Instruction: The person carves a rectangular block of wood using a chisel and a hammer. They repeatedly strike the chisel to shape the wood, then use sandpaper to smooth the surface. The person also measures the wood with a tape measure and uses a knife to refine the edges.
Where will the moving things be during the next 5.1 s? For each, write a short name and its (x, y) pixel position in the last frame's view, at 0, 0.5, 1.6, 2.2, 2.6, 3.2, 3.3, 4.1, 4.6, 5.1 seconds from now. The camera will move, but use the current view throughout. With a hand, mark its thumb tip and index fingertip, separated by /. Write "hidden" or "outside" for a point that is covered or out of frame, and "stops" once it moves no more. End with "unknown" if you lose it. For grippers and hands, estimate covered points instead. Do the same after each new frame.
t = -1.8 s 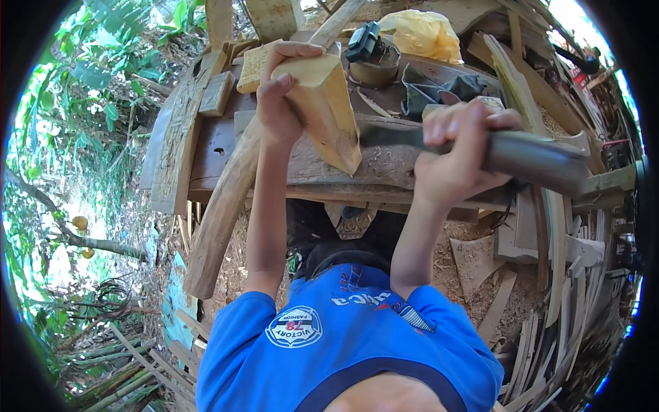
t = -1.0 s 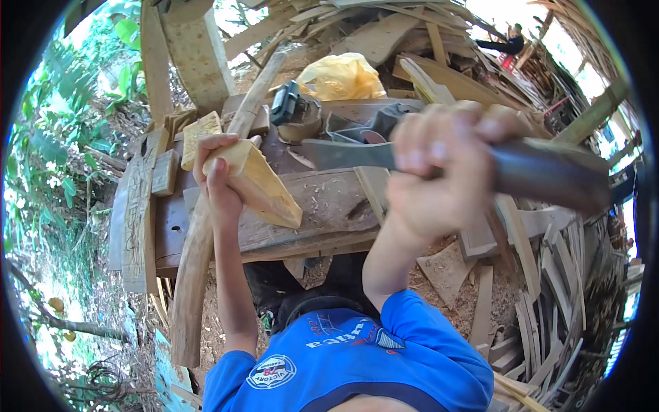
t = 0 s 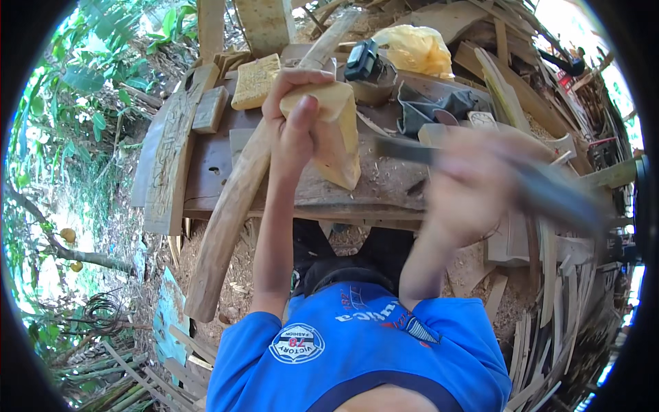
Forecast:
yellow rectangular wood block: (332, 134) (311, 138) (313, 151) (334, 144) (354, 124) (333, 127) (319, 134) (286, 209) (272, 208) (304, 221)
long knife with dark handle: (484, 173) (441, 196) (477, 226) (486, 211) (475, 174) stops
round reddish sandpaper disc: (445, 121) (445, 121) (445, 121) (445, 121) (445, 121) (436, 124) (434, 125) (336, 196) (300, 193) (354, 170)
left hand: (308, 100)/(318, 81) (284, 125)/(297, 99) (298, 138)/(305, 105) (267, 105)/(314, 91) (310, 94)/(367, 105) (319, 142)/(324, 91) (293, 151)/(290, 93) (296, 255)/(261, 184) (241, 251)/(246, 196) (275, 283)/(279, 226)
right hand: (448, 149)/(469, 143) (452, 177)/(474, 180) (531, 304)/(544, 303) (446, 198)/(472, 198) (467, 179)/(468, 168) (443, 138)/(438, 125) (439, 140)/(433, 127) (341, 192)/(318, 161) (318, 195)/(298, 171) (343, 192)/(333, 171)

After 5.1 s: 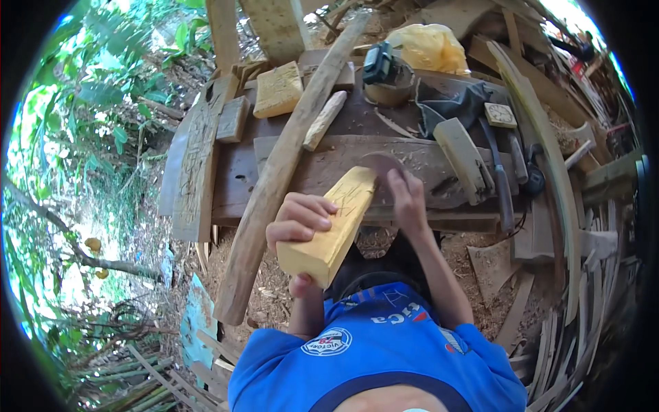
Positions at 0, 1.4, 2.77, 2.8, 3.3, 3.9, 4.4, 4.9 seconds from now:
yellow rectangular wood block: (334, 225) (334, 192) (348, 205) (348, 210) (267, 277) (263, 284) (367, 167) (362, 196)
round reddish sandpaper disc: (381, 172) (398, 155) (386, 191) (373, 200) (423, 155) (386, 150) (490, 187) (513, 141)
left hand: (305, 285)/(308, 230) (274, 210)/(270, 165) (302, 246)/(274, 211) (307, 253)/(281, 219) (248, 319)/(211, 300) (189, 340)/(178, 306) (299, 171)/(301, 155) (339, 233)/(308, 172)
right hand: (371, 195)/(360, 174) (395, 162)/(392, 134) (391, 211)/(386, 181) (386, 220)/(384, 189) (395, 168)/(393, 148) (365, 178)/(355, 164) (504, 184)/(502, 182) (456, 109)/(455, 91)

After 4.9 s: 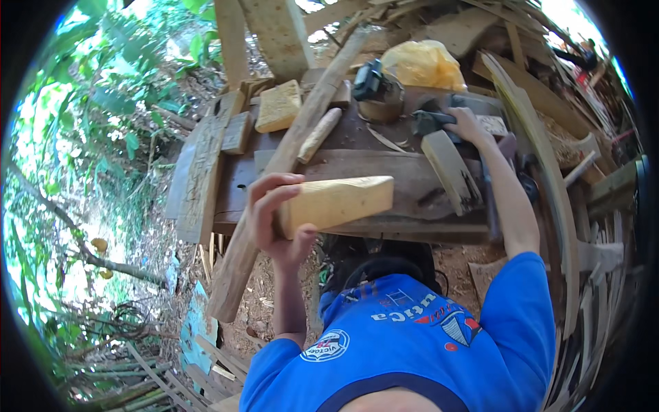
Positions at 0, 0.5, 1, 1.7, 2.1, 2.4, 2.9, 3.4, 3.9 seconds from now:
yellow rectangular wood block: (336, 202) (335, 187) (348, 206) (333, 202) (364, 238) (379, 241) (320, 201) (352, 190) (367, 185)
grey-green cloth: (435, 119) (306, 166) (370, 168) (365, 170) (353, 215) (386, 190) (409, 270) (491, 137) (491, 137)
left hand: (311, 232)/(292, 180) (252, 185)/(265, 163) (351, 213)/(333, 195) (281, 229)/(275, 191) (355, 230)/(339, 232) (382, 194)/(373, 189) (229, 160)/(251, 157) (273, 166)/(283, 166) (316, 166)/(315, 171)
right hand: (450, 124)/(449, 106) (343, 193)/(330, 160) (384, 193)/(369, 171) (376, 177)/(361, 176) (366, 229)/(360, 224) (363, 210)/(357, 206) (422, 266)/(415, 254) (526, 167)/(535, 145) (530, 196)/(540, 187)

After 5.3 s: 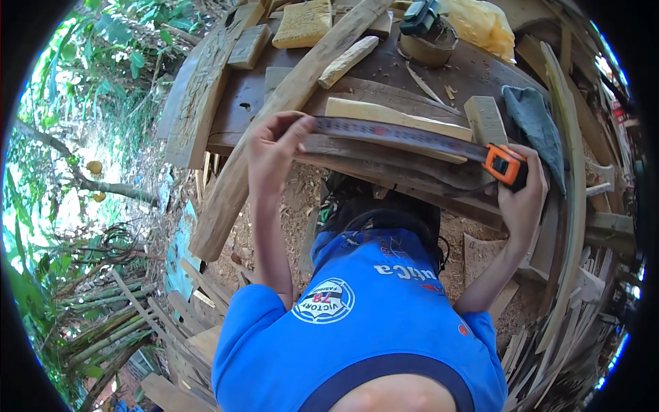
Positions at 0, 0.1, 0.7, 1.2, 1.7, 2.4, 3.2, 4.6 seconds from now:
yellow rectangular wood block: (396, 126) (396, 126) (396, 126) (396, 126) (396, 126) (396, 126) (400, 141) (392, 137)
orange and black tape measure: (505, 167) (501, 156) (491, 148) (489, 147) (495, 158) (409, 211) (460, 235) (461, 235)
left hand: (314, 120)/(312, 119) (313, 114)/(312, 114) (339, 117)/(327, 94) (341, 116)/(332, 97) (338, 111)/(326, 94) (379, 105)/(384, 69) (385, 146)/(389, 117) (435, 164)/(399, 83)
right hand: (505, 175)/(511, 148) (506, 171)/(509, 142) (503, 169)/(506, 138) (500, 166)/(504, 135) (498, 172)/(508, 145) (406, 238)/(389, 180) (458, 244)/(454, 210) (459, 244)/(452, 212)

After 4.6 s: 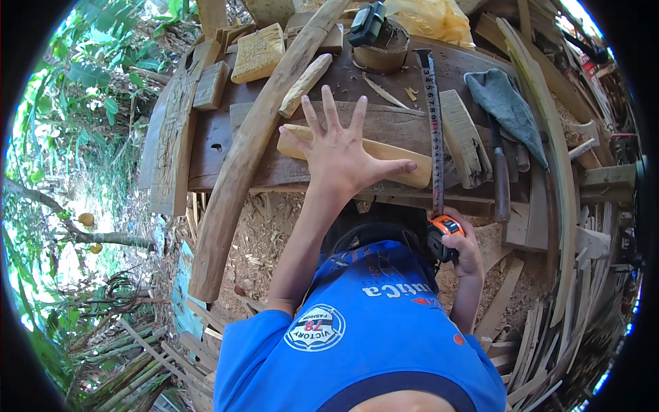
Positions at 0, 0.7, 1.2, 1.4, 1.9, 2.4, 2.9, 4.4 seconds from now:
yellow rectangular wood block: (356, 156) (361, 126) (374, 137) (374, 137) (374, 137) (374, 137) (374, 137) (344, 176)
orange and black tape measure: (445, 235) (435, 249) (445, 262) (450, 274) (423, 208) (414, 174) (454, 266) (518, 241)
left hand: (407, 171)/(357, 97) (380, 123)/(358, 109) (386, 97)/(379, 97) (391, 110)/(381, 112) (397, 121)/(381, 120) (406, 118)/(396, 117) (389, 107)/(379, 110) (288, 159)/(316, 117)
right hand: (446, 242)/(435, 212) (436, 249)/(425, 227) (443, 263)/(433, 245) (449, 275)/(439, 252) (419, 204)/(409, 189) (415, 164)/(404, 155) (454, 276)/(444, 248) (522, 258)/(506, 233)

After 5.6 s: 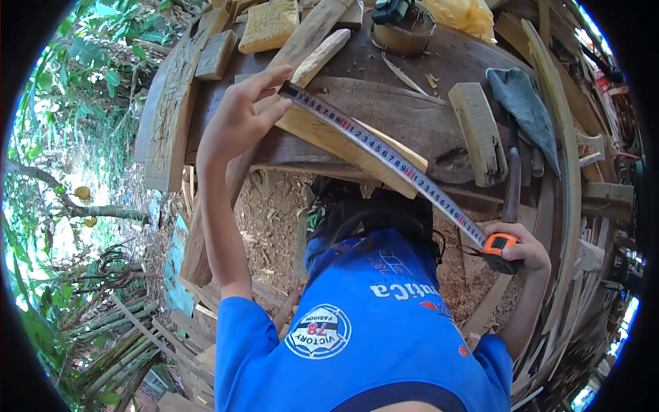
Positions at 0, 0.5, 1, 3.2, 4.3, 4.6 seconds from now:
orange and black tape measure: (501, 251) (503, 253) (491, 264) (435, 203) (445, 217) (466, 257)
left hand: (288, 106)/(290, 71) (321, 109)/(309, 84) (315, 96)/(318, 76) (389, 166)/(371, 90) (390, 155)/(361, 99) unknown
right hand: (506, 258)/(485, 240) (508, 260)/(486, 241) (494, 272)/(475, 250) (442, 195)/(424, 182) (448, 222)/(431, 191) (468, 267)/(451, 233)

